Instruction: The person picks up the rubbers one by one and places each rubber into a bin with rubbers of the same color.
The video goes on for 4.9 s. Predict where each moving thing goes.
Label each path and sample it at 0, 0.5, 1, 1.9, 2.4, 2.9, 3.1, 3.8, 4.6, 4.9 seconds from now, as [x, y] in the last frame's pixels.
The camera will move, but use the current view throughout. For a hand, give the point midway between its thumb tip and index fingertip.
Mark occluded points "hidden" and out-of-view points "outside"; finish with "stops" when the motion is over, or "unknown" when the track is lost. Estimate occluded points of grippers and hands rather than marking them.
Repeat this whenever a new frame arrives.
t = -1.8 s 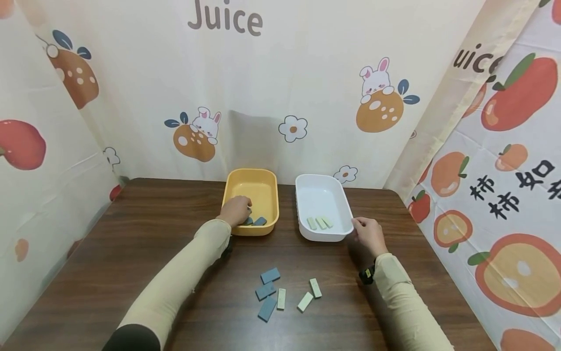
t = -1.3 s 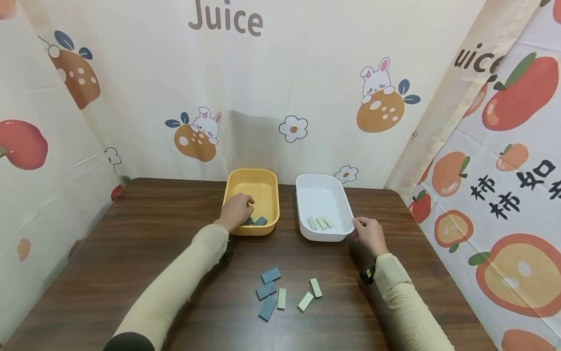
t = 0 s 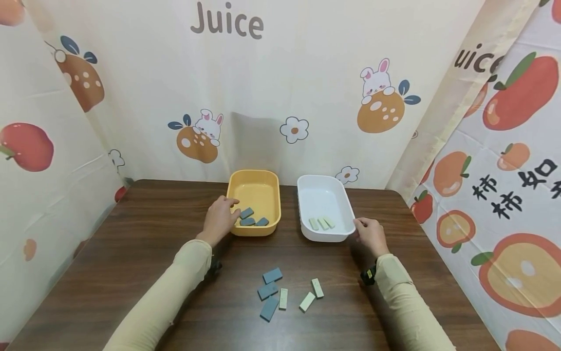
left hand: [238, 207] [231, 207] [228, 210] stops
right hand: [356, 222] [356, 223] [357, 223] [356, 221] [361, 220] [355, 221] [350, 225] [327, 247] [311, 278] [310, 284]

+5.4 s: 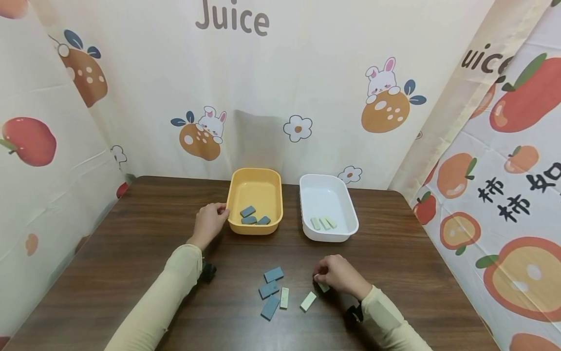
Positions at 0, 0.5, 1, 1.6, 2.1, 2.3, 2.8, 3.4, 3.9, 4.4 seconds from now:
pale green eraser: [323, 285] [325, 276] [326, 257] [331, 242] [339, 230] [341, 224] [341, 220] [336, 221] hidden hidden
right hand: [317, 281] [320, 271] [322, 253] [327, 237] [336, 225] [338, 220] stops

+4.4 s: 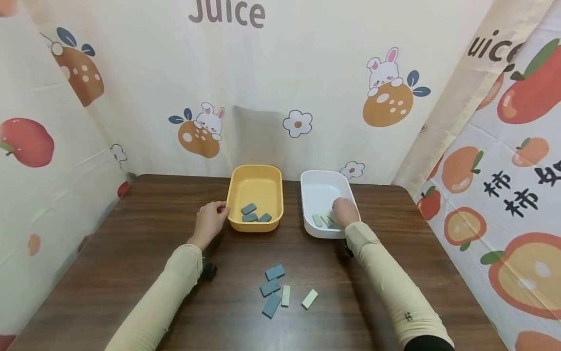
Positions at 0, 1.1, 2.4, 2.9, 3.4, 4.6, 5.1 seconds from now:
left hand: [227, 207] [226, 207] [227, 206] [226, 207] [228, 207] [265, 235] [275, 253]
right hand: [336, 213] [341, 204] [360, 216] stops

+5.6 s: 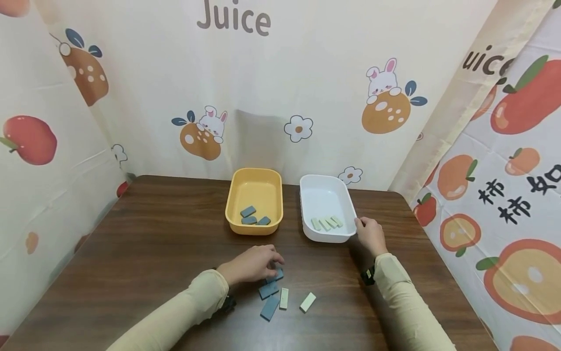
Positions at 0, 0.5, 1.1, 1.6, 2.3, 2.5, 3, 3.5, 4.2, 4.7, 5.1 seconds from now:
blue-gray eraser: [276, 275] [276, 274] [275, 272] [271, 268] [268, 250] [264, 242] [261, 225] [258, 215] [258, 211] [265, 210] [266, 209]
left hand: [280, 273] [282, 279] [278, 278] [274, 274] [272, 254] [269, 245] [265, 228] [261, 214] [261, 212] [266, 210] [268, 210]

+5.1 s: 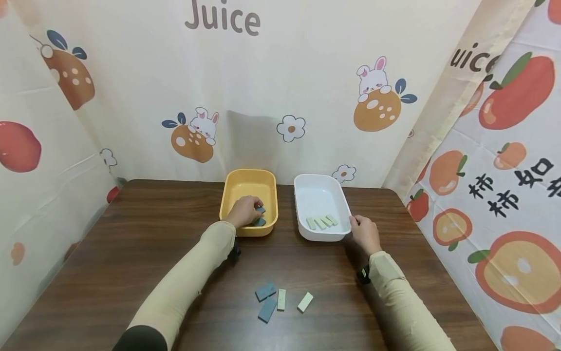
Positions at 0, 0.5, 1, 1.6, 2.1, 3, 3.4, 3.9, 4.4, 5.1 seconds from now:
left hand: [262, 211] [263, 213] [263, 211] [261, 206] [253, 206] [243, 207] [235, 207] [228, 208] [223, 208] [221, 208]

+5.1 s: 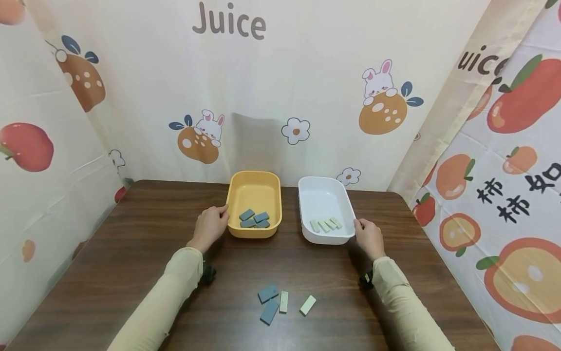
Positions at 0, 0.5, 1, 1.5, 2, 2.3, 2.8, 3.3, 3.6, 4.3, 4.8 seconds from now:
right hand: [357, 223] [357, 223] [358, 227] [361, 226] [353, 232] [340, 240] [323, 254] [310, 277] [306, 292] [305, 307] [307, 309]

